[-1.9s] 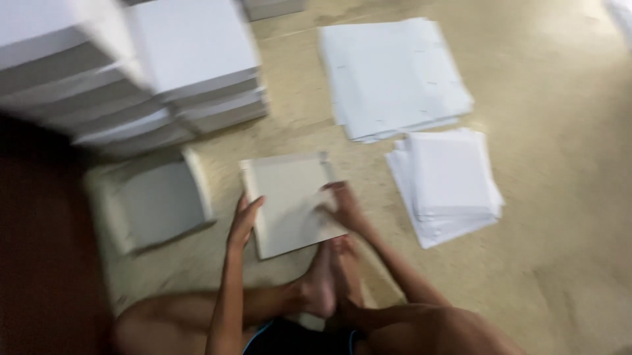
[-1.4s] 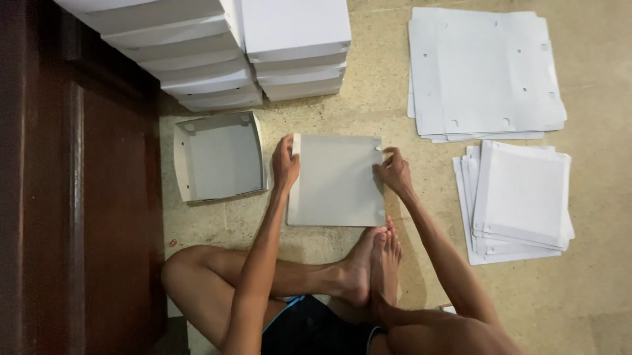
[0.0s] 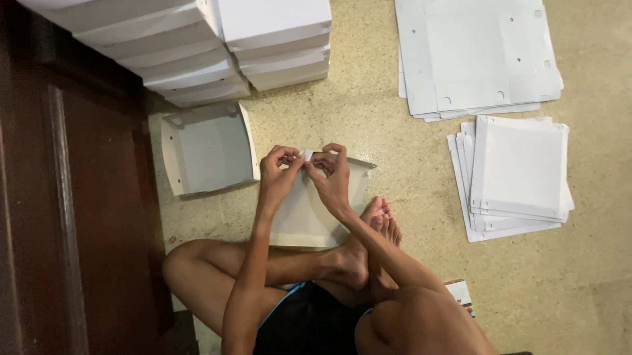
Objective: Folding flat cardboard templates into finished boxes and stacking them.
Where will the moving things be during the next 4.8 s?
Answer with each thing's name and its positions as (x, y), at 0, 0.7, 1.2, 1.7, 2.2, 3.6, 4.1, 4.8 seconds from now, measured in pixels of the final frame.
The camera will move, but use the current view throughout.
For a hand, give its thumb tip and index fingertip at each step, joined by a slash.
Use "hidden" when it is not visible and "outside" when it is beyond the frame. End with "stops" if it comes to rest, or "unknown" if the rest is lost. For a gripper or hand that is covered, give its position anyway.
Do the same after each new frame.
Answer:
right hand: (306, 164)/(324, 149) (302, 170)/(307, 167) (303, 168)/(307, 165) (306, 165)/(305, 161) (305, 165)/(306, 160) (307, 169)/(310, 164) (310, 166)/(312, 159) (308, 159)/(308, 156)

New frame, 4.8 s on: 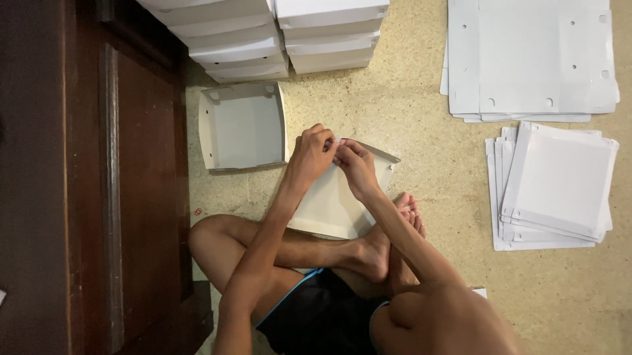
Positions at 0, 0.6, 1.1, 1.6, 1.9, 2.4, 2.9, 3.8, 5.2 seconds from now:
white cardboard box lid: (333, 195) (338, 193) (342, 179) (348, 166) (339, 163) (345, 166) (342, 174) (370, 142) (371, 151)
left hand: (336, 144)/(331, 147) (337, 141)/(332, 143) (321, 130)/(321, 133) (342, 130)/(343, 109) (398, 163)/(391, 148) (401, 183)/(403, 174) (395, 189)/(400, 186) (374, 198)/(380, 199) (345, 195)/(332, 192)
right hand: (336, 147)/(336, 144) (337, 140)/(336, 138) (365, 150)/(367, 145) (392, 167)/(401, 155) (400, 149)/(401, 146) (411, 173)/(408, 161) (407, 183)/(408, 179) (385, 198)/(388, 198) (348, 199)/(348, 196)

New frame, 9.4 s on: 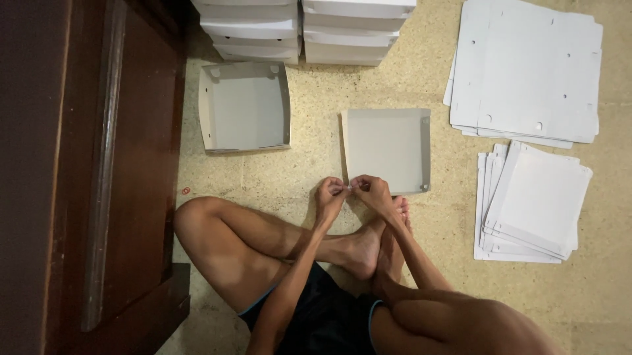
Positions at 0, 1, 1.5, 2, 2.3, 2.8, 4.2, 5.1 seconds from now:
white cardboard box lid: (386, 150) (377, 151) (367, 151) (364, 152) (365, 153) (364, 158) (383, 164) (380, 166)
left hand: (347, 188)/(342, 185) (336, 184)/(333, 179) (322, 184)/(319, 176) (328, 148)/(313, 124) (323, 129)/(325, 111) (324, 127)/(323, 127) (329, 148)/(320, 132) (332, 148)/(331, 129)
right hand: (354, 191)/(353, 187) (353, 187)/(352, 183) (396, 183)/(409, 166) (401, 183)/(407, 166) (399, 183)/(407, 166) (398, 182)/(407, 166) (335, 149)/(339, 147) (339, 149)/(340, 142)

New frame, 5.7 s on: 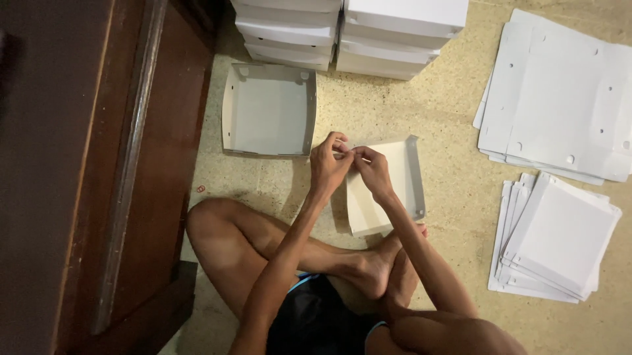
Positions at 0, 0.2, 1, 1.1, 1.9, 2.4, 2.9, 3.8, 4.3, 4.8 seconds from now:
white cardboard box lid: (388, 184) (385, 179) (377, 182) (379, 179) (379, 182) (380, 181) (376, 178) (376, 180) (377, 179) (372, 177)
left hand: (350, 155)/(347, 143) (342, 150)/(340, 141) (336, 155)/(340, 144) (348, 155)/(352, 129) (420, 137)/(417, 141) (420, 141)/(415, 142) (417, 147)/(416, 142) (419, 152)/(417, 145) (419, 153)/(421, 145) (414, 157)/(420, 144)
right hand: (354, 156)/(348, 154) (348, 155)/(342, 152) (418, 157)/(426, 150) (419, 158)/(429, 147) (423, 161)/(418, 149) (426, 158)/(428, 143) (423, 157)/(418, 144) (418, 152)/(417, 147) (418, 152)/(419, 146) (417, 157)/(418, 146)

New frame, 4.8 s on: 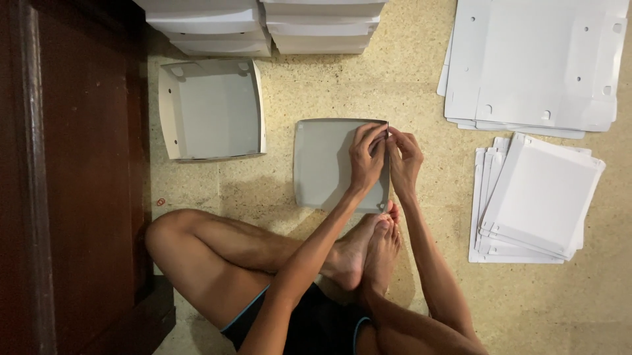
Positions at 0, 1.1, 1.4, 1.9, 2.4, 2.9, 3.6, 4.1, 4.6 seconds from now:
white cardboard box lid: (341, 166) (332, 156) (332, 158) (335, 185) (350, 218) (456, 154) (328, 148) (298, 159) (302, 157)
deep cardboard box base: (212, 109) (212, 109) (212, 109) (212, 109) (212, 109) (262, 165) outside stops
left hand: (384, 141)/(389, 126) (379, 197)/(376, 187) (380, 201)/(375, 192) (333, 234)/(340, 225) (269, 193)/(265, 168) (320, 187)/(326, 186) (288, 212)/(278, 198) (274, 214)/(266, 203) (282, 209)/(268, 199)
right hand: (388, 140)/(388, 128) (380, 193)/(380, 186) (380, 190)/(380, 191) (385, 154)/(375, 144) (420, 214)/(416, 215) (501, 232)/(498, 209) (395, 180)/(391, 171) (363, 165)/(358, 158) (362, 153)/(366, 151)

